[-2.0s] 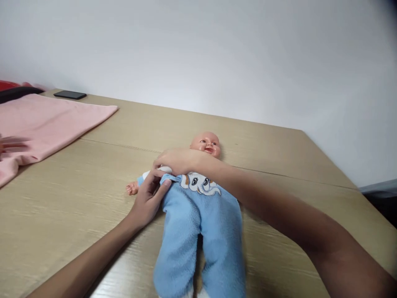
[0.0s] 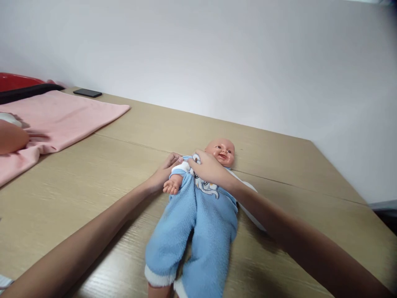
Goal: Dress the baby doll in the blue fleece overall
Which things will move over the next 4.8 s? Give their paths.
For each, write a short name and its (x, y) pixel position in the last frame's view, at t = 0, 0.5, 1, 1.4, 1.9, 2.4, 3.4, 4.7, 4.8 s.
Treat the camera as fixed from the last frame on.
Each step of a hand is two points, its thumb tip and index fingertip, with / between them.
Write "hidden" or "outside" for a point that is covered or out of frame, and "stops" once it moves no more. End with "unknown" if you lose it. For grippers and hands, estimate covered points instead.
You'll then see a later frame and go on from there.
blue fleece overall: (198, 220) (202, 223) (209, 228) (215, 233) (214, 229) (209, 224) stops
right hand: (190, 160)/(193, 164) (189, 163)/(195, 165) (193, 163)/(197, 167) (203, 169)/(204, 169) (203, 168)/(206, 172) (199, 159)/(198, 161) (234, 187)/(235, 193) (245, 192)/(246, 189) (251, 196)/(253, 186)

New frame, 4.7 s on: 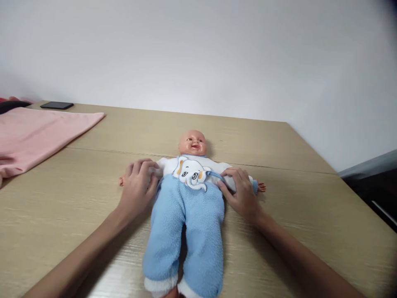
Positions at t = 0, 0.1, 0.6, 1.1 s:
left hand: (155, 173)/(159, 170) (163, 171)/(168, 168) (223, 182)/(220, 178) (220, 191)/(224, 191)
right hand: (221, 181)/(222, 177) (227, 183)/(228, 174) (252, 194)/(252, 183) (218, 183)/(225, 178)

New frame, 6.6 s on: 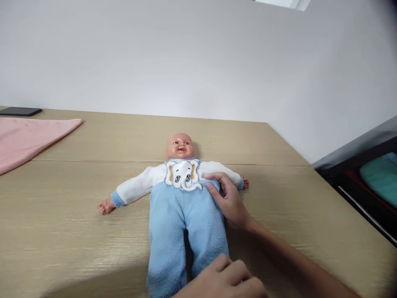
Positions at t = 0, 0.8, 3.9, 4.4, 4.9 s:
baby doll: (182, 179) (182, 179) (171, 172) hidden hidden
blue fleece overall: (185, 220) (188, 222) (163, 224) (157, 221) (157, 220)
left hand: outside (212, 194)/(207, 184) (147, 160)/(154, 153) unknown
right hand: (208, 185)/(208, 180) (212, 186)/(214, 186) (187, 193)/(191, 192) (178, 183)/(184, 178) (191, 193)/(194, 194)

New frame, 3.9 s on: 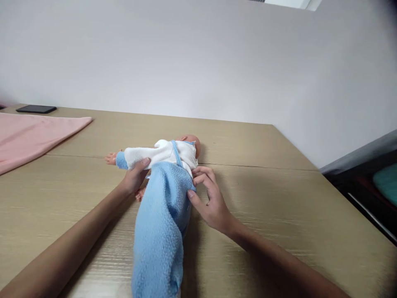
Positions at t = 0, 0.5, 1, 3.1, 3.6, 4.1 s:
blue fleece overall: (164, 219) (159, 216) (159, 215) (152, 213) (154, 218) (154, 217)
right hand: (188, 191)/(192, 190) (180, 180)/(186, 177) (192, 191)/(196, 192) (168, 164)/(182, 157) (195, 201)/(195, 198) (203, 185)/(206, 177)

